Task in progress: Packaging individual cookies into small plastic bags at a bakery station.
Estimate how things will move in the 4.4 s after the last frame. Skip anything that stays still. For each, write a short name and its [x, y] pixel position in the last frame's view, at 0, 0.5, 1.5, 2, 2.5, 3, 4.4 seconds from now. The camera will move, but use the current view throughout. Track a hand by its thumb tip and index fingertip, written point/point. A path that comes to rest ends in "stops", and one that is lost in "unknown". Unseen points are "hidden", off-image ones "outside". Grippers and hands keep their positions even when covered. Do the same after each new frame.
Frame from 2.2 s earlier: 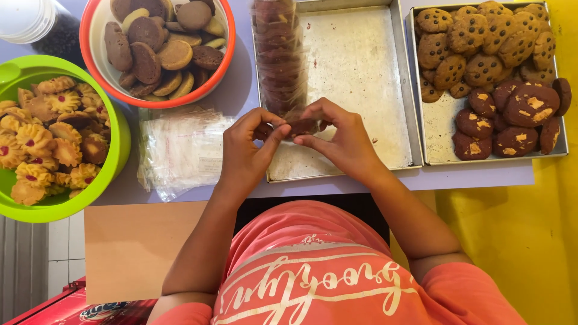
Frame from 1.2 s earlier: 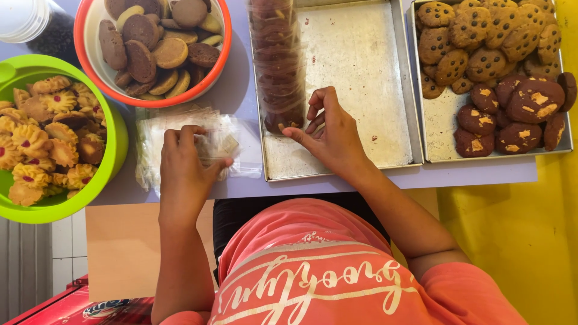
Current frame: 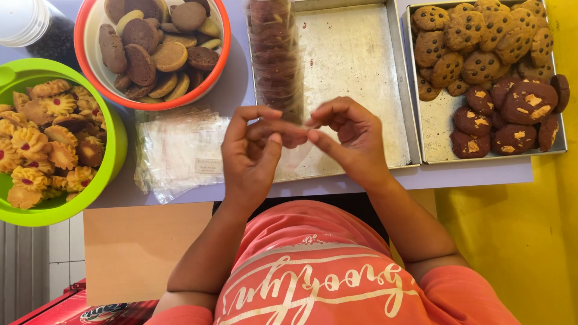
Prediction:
small clear plastic bag: [294, 149] [321, 134] [360, 89] [366, 98] [364, 72] [365, 65] [379, 55]
left hand: [280, 135]/[280, 116] [302, 121]/[317, 110] [357, 70]/[354, 70] [350, 85]/[350, 81] [350, 63]/[356, 60] [351, 69]/[341, 31] [349, 70]/[357, 38]
right hand: [307, 136]/[314, 115] [328, 117]/[338, 105] [357, 69]/[361, 66] [359, 69]/[364, 62] [346, 65]/[353, 49] [351, 60]/[359, 69] [359, 78]/[348, 77]

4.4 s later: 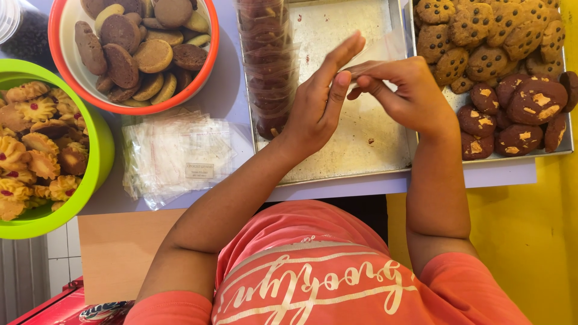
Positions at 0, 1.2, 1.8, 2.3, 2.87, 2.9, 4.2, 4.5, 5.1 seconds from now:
dark red almond cookie: [537, 101] [537, 101] [532, 106] [488, 62] [388, 70] [387, 70] [373, 77] [362, 77] [352, 95]
small clear plastic bag: [377, 56] [365, 71] [374, 68] [378, 65] [380, 64] [380, 64] [378, 74] [371, 77] [356, 98]
left hand: [345, 73]/[353, 37] [345, 73]/[344, 78] [349, 76]/[353, 76] [351, 76]/[356, 74] [355, 84]/[363, 57] [357, 85]/[365, 54] [351, 68]/[367, 51] [343, 83]/[363, 55] [360, 80]/[368, 70]
right hand: [356, 81]/[343, 79] [524, 84]/[529, 63] [530, 93]/[524, 80] [478, 68]/[523, 45] [405, 59]/[439, 45] [406, 58]/[440, 45] [405, 62]/[408, 57] [409, 65]/[392, 51] [373, 60]/[370, 52]

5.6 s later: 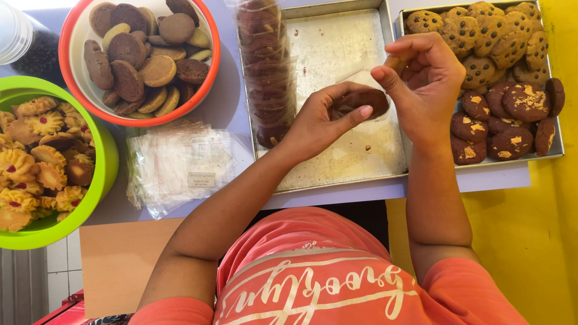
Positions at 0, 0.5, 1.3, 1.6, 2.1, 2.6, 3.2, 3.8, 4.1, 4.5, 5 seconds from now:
dark red almond cookie: [360, 104] [346, 88] [335, 88] [342, 102] [278, 148] [278, 148] [274, 145] stops
small clear plastic bag: [363, 97] [347, 87] [335, 84] [340, 99] [278, 150] [278, 147] [274, 143] stops
small clear plastic bag: hidden hidden hidden hidden hidden hidden hidden [185, 165] [180, 161] [167, 155] [308, 144]
left hand: [370, 110]/[379, 94] [358, 95]/[354, 58] [356, 96]/[323, 40] [336, 137]/[320, 51] [260, 165]/[251, 128] [238, 157]/[223, 137] [221, 183]/[197, 160] [218, 188]/[212, 186] [185, 175]/[184, 175] [140, 170]/[160, 172] [295, 169]/[301, 168]
right hand: [373, 68]/[391, 51] [361, 89]/[375, 63] [357, 109]/[353, 79] [344, 115]/[352, 89] [279, 165]/[278, 148] [285, 164]/[298, 130] [316, 131]/[334, 103] [320, 129]/[334, 103] [321, 129]/[334, 104] [321, 130]/[334, 104] [332, 160]/[346, 100]

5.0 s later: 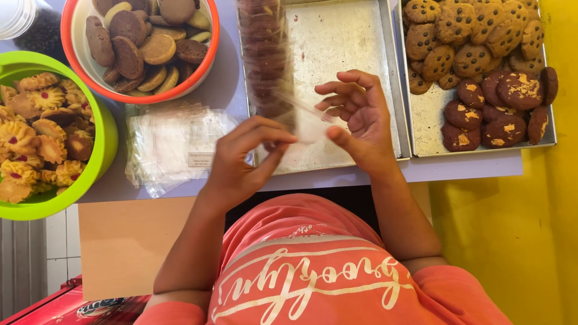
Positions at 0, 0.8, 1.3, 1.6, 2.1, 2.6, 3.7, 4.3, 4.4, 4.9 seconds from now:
dark red almond cookie: [520, 90] [520, 90] [520, 90] [520, 90] [520, 90] [520, 90] [520, 90] [521, 89] [522, 88] [444, 74]
small clear plastic bag: [303, 117] [350, 28] [350, 43] [355, 45] [367, 52] [374, 55] [370, 63] [372, 58] stops
left hand: [290, 143]/[295, 140] [352, 44]/[356, 13] [341, 60]/[337, 18] [344, 56]/[340, 59] [356, 59]/[353, 64] [349, 59]/[358, 38] [352, 61]/[360, 56] stops
right hand: [325, 133]/[341, 77] [352, 36]/[357, 27] [350, 53]/[364, 58] [355, 58]/[360, 62] [348, 70]/[340, 63] [346, 79]/[335, 72] [493, 71]/[528, 26] [506, 112]/[525, 64] [506, 114]/[524, 65] [433, 105]/[446, 41]

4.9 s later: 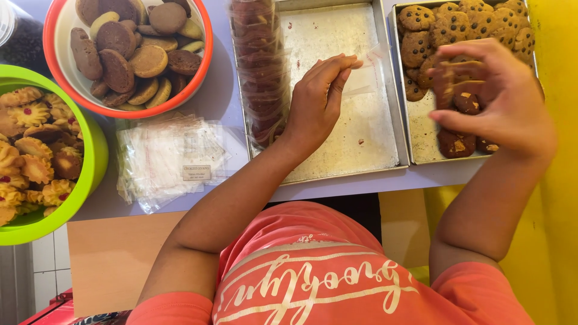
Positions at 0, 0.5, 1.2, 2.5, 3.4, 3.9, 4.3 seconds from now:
dark red almond cookie: [443, 86] [385, 90] [391, 88] [384, 87] [378, 96] [377, 87] [378, 87]
small clear plastic bag: [368, 70] [379, 80] [390, 82] [384, 85] [377, 92] [379, 85] [384, 88]
left hand: [346, 73]/[360, 65] [351, 80]/[364, 67] [338, 68]/[363, 56] [370, 89]/[349, 47] [362, 80]/[351, 50] [342, 68]/[351, 81] [351, 70]/[369, 65]
right hand: [432, 117]/[444, 53] [386, 124]/[402, 33] [387, 122]/[424, 19] [414, 84]/[432, 39] [393, 94]/[408, 63] [395, 87]/[411, 57] [396, 87]/[415, 52]

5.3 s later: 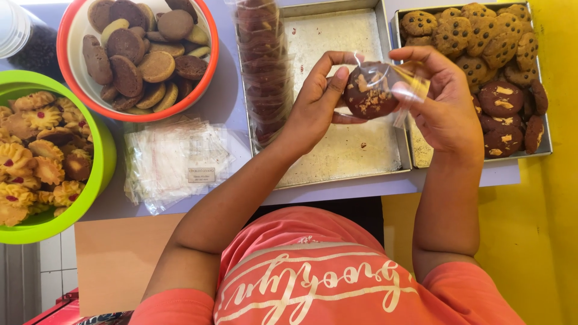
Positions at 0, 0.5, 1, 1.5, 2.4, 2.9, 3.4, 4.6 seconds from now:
dark red almond cookie: [371, 90] [344, 141] [316, 177] [285, 164] [279, 152] [275, 151] stops
small clear plastic bag: [380, 90] [353, 140] [326, 178] [285, 164] [279, 152] [275, 151] stops
left hand: [346, 68]/[360, 66] [340, 150]/[332, 138] [318, 196]/[308, 171] [300, 174]/[287, 156] [269, 159]/[243, 144] [266, 165]/[240, 143] [227, 178]/[197, 144] [167, 161]/[176, 158]
right hand: [390, 91]/[393, 56] [359, 126]/[358, 116] [337, 143]/[332, 136] [299, 167]/[301, 156] [288, 161]/[293, 146] [286, 164]/[298, 141] [327, 136]/[343, 107] [345, 118]/[357, 98]

